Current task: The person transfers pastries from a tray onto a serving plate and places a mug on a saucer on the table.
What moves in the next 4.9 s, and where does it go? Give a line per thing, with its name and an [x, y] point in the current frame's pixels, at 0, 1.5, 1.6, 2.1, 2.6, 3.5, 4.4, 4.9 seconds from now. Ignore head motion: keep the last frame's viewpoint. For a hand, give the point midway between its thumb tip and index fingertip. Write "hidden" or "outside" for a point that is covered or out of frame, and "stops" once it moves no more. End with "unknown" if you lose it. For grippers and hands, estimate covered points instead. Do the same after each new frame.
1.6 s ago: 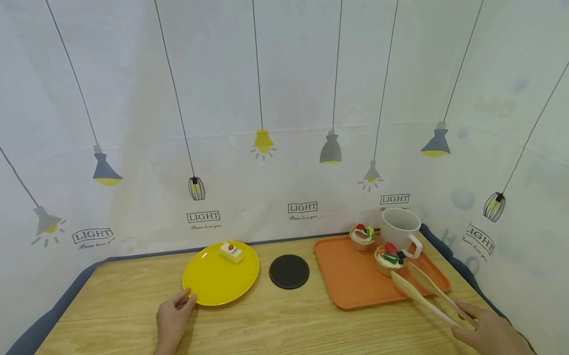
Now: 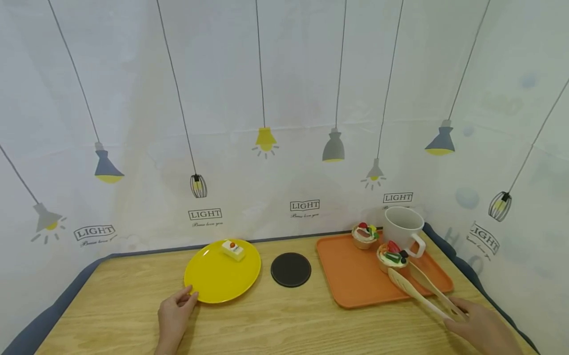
wooden tongs: [429, 293] [419, 287] stops
right hand: [438, 305] [427, 297] stops

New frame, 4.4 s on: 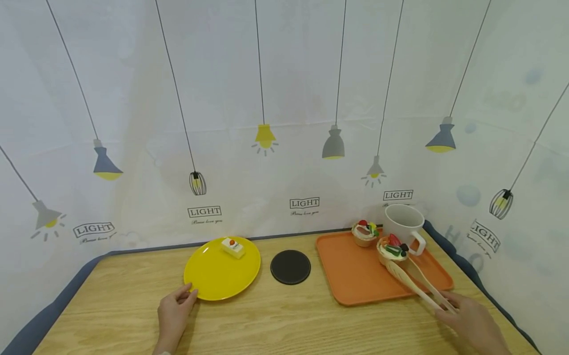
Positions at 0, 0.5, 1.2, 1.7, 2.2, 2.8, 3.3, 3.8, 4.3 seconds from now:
wooden tongs: [421, 285] [419, 282] [414, 281] [410, 281] [403, 279] [395, 278] [387, 277] [377, 275] [370, 273]
fruit tart with strawberry and dark berries: [392, 251] [389, 248] [386, 247] [380, 245] [374, 245] [365, 243] [357, 242] [349, 241] [340, 240]
right hand: [429, 296] [428, 293] [424, 292] [420, 290] [413, 289] [406, 289] [398, 287] [389, 284] [381, 282]

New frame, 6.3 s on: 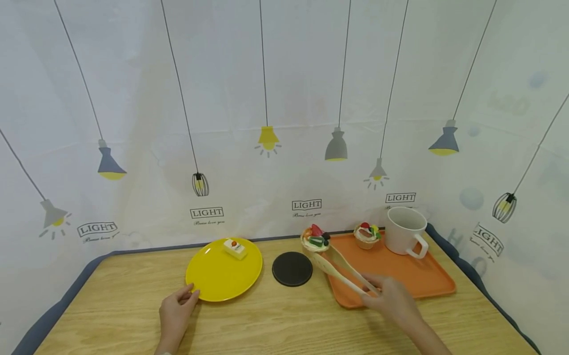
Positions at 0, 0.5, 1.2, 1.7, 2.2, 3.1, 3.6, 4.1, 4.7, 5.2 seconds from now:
wooden tongs: [345, 273] [337, 273] [325, 273] [312, 274] [305, 275] [293, 276] [286, 276] [280, 276] [271, 278] [265, 278]
fruit tart with strawberry and dark berries: [315, 241] [308, 241] [297, 243] [283, 246] [276, 247] [264, 250] [258, 252] [251, 253] [242, 254] [236, 254]
right hand: [357, 280] [350, 278] [339, 281] [328, 282] [322, 281] [312, 283] [305, 283] [299, 284] [290, 284] [285, 286]

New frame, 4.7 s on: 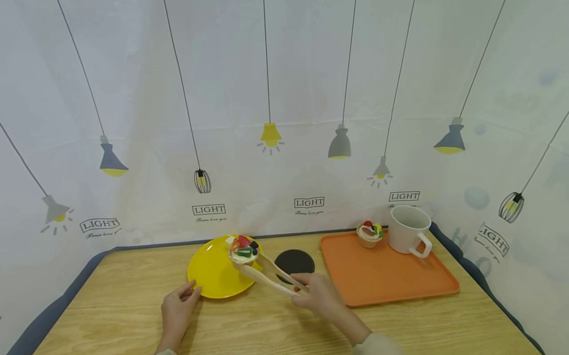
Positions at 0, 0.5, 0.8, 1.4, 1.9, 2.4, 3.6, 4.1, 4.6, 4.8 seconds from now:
wooden tongs: [273, 276] [266, 276] [264, 275] [257, 277] [253, 277] [250, 277] [244, 276] [242, 273] stops
fruit tart with strawberry and dark berries: [244, 252] [238, 252] [236, 251] [230, 254] [226, 255] [223, 255] [218, 256] [217, 253] stops
right hand: [292, 283] [287, 284] [284, 283] [276, 283] [273, 282] [270, 281] [263, 282] [262, 281] [261, 276] [260, 276]

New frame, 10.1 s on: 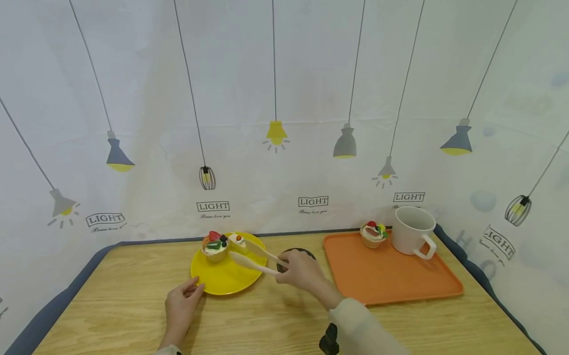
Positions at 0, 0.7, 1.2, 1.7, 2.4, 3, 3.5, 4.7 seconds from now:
wooden tongs: [258, 259] [270, 258] [282, 259] [296, 259] [312, 257] [330, 259] [344, 261] [374, 269]
right hand: [279, 269] [288, 264] [300, 265] [313, 266] [329, 266] [344, 269] [359, 271] [386, 279]

